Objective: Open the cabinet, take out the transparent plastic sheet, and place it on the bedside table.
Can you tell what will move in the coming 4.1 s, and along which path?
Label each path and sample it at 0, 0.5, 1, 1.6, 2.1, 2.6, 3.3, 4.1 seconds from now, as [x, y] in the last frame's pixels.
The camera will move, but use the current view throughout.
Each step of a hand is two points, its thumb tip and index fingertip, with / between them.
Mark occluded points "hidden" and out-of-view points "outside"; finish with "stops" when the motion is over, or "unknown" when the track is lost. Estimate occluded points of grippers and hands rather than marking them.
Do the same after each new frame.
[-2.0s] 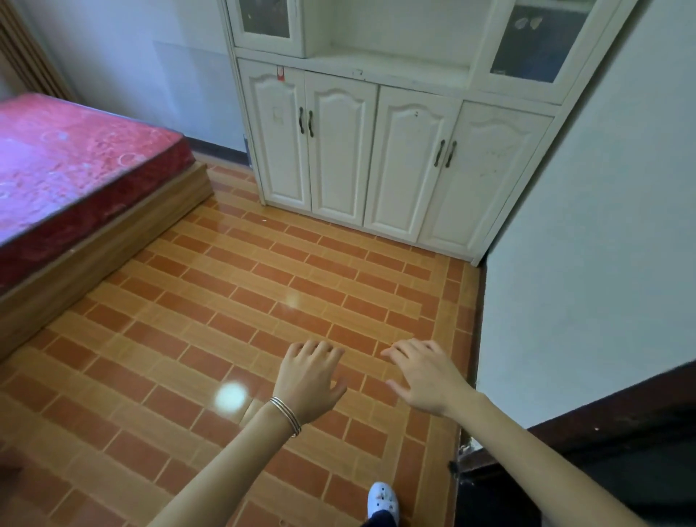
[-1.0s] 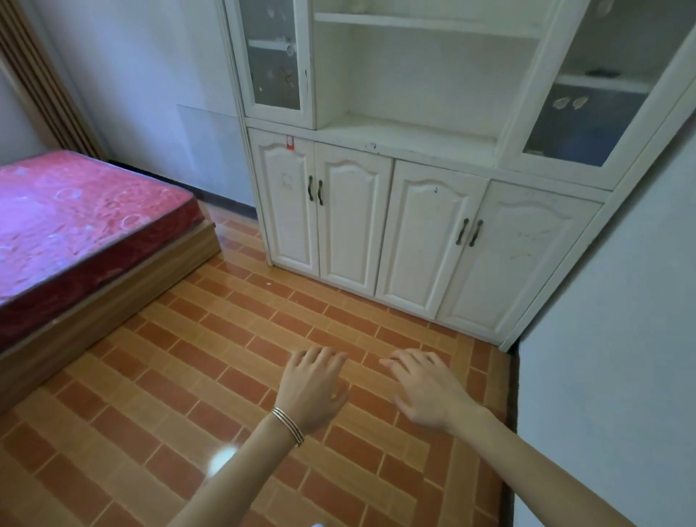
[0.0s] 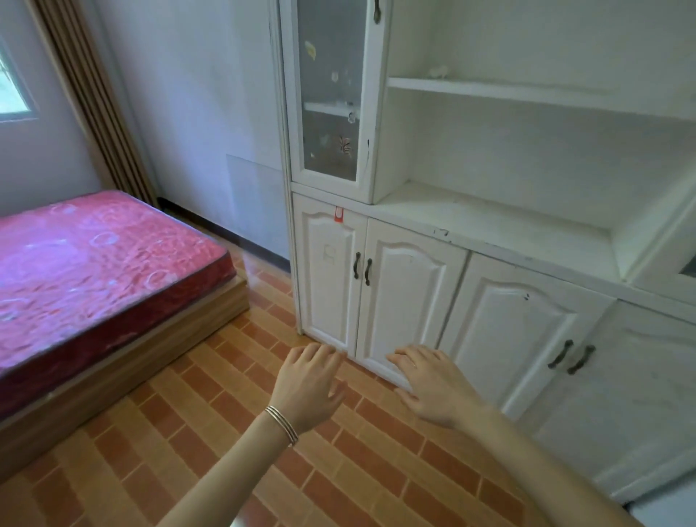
white-framed glass cabinet door with stickers: [332, 92] [332, 92] [332, 92] [332, 92] [332, 92] outside outside outside
left hand: [347, 385]/[342, 361] [339, 281]/[336, 270] [326, 204]/[328, 195] [356, 147]/[359, 137] [380, 61]/[382, 44] [380, 21]/[384, 7] [365, 15]/[369, 4] [256, 8]/outside
right hand: [394, 384]/[386, 352] [371, 287]/[369, 270] [353, 210]/[356, 200] [380, 162]/[384, 153] [398, 87]/[400, 73] [406, 74]/[408, 60] [387, 84]/[388, 69] [293, 86]/[292, 66]

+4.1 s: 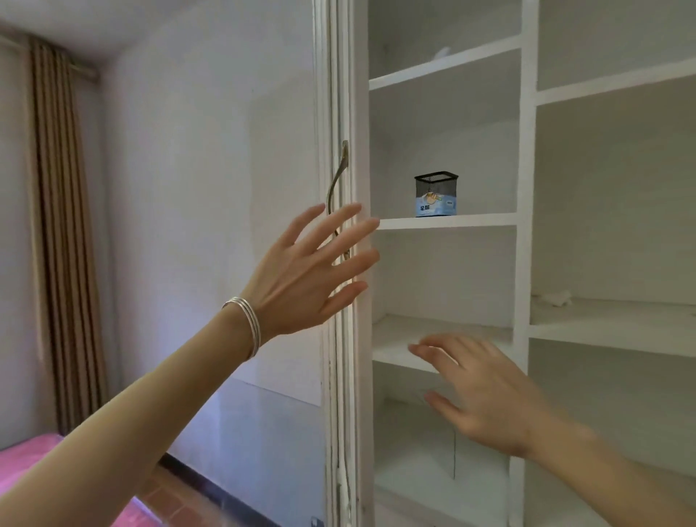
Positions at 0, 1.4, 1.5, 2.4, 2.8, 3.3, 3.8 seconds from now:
white-framed glass cabinet door with stickers: [347, 217] [219, 316] stops
transparent plastic sheet: hidden hidden hidden [429, 424] [429, 421] [423, 421] [421, 450]
left hand: [364, 272]/[367, 252] [297, 397]/[302, 366] [326, 439]/[331, 409] [411, 472]/[410, 447] [404, 451]/[408, 427] [394, 438]/[397, 407] [391, 474]/[389, 470]
right hand: [427, 395]/[414, 350] [401, 448]/[391, 404] [429, 469]/[420, 427] [450, 451]/[448, 423] [444, 431]/[448, 414] [451, 429]/[448, 428] [458, 437]/[453, 439]

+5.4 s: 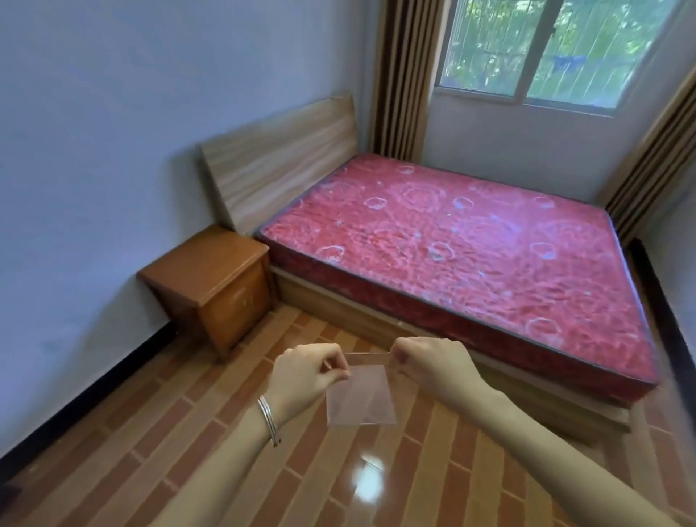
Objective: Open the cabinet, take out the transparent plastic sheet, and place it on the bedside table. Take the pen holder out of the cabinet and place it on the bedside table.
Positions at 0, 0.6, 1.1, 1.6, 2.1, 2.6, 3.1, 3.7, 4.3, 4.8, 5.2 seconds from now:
transparent plastic sheet: [364, 387] [257, 314] [238, 237] [205, 217] [197, 209] [199, 205] [203, 213] [201, 212] [201, 212] [202, 207] hidden
left hand: [353, 372]/[341, 373] [241, 306]/[238, 309] [195, 261]/[192, 257] [168, 236]/[165, 226] [159, 223]/[155, 216] [181, 215]/[175, 210] [191, 226]/[184, 221] [189, 226]/[183, 221] [190, 224]/[183, 220] [189, 210]/[184, 207] [197, 191]/[194, 183]
right hand: [395, 360]/[393, 353] [285, 303]/[274, 291] [259, 234]/[248, 230] [213, 202]/[209, 204] [200, 195]/[198, 196] [211, 197]/[209, 199] [214, 204]/[213, 205] [210, 202]/[209, 204] [209, 201]/[207, 203] [214, 200]/[203, 199] [224, 178]/[217, 168]

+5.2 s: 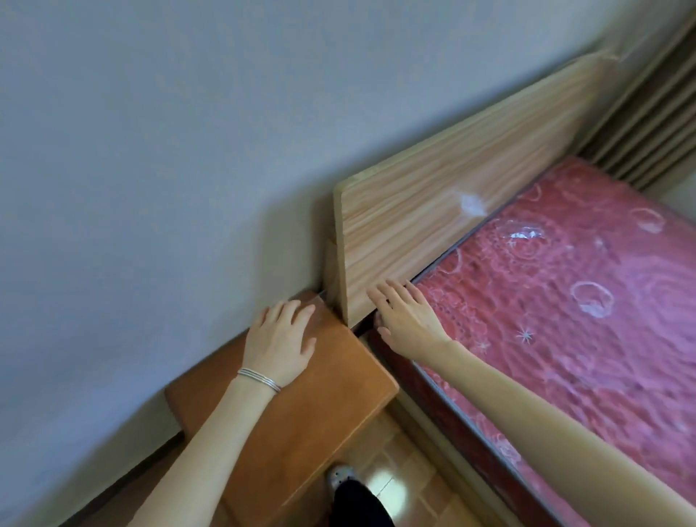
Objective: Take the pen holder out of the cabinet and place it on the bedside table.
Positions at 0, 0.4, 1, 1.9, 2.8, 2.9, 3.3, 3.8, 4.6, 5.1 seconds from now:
left hand: [307, 347]/[306, 314] [479, 517]/[489, 463] unknown
right hand: [380, 321]/[369, 284] outside/[606, 523] unknown

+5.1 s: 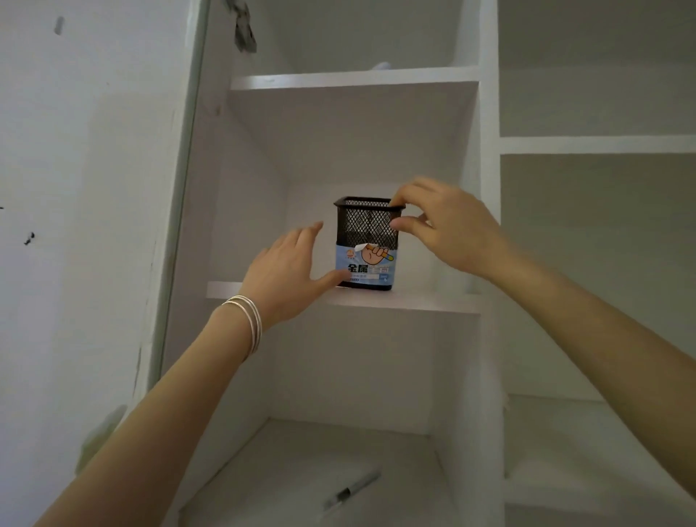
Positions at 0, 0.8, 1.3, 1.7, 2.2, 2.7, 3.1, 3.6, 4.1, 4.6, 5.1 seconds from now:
black mesh pen holder with blue label: [368, 243] outside hidden hidden hidden hidden hidden hidden hidden hidden hidden
left hand: [349, 265]/[321, 214] outside unknown
right hand: [389, 215]/[391, 208] [362, 517]/[334, 477] unknown

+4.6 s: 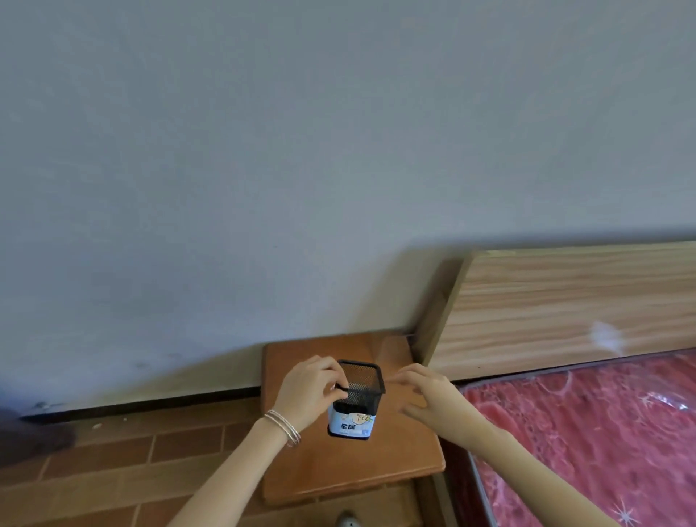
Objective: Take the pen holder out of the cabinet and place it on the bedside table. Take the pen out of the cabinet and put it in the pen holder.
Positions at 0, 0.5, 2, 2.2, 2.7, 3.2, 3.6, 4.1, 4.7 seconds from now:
black mesh pen holder with blue label: [356, 400] [357, 359] [363, 331] [362, 332] [364, 330] [364, 330] hidden hidden hidden
left hand: [345, 393]/[343, 390] [346, 365]/[349, 360] [352, 340]/[354, 339] [351, 346]/[354, 339] [384, 347]/[383, 333] [614, 433]/[594, 413] unknown
right hand: [397, 404]/[385, 377] [392, 395]/[388, 369] [365, 460]/[374, 409] [365, 446]/[374, 400] [417, 404]/[414, 381] [644, 503]/[665, 471] unknown

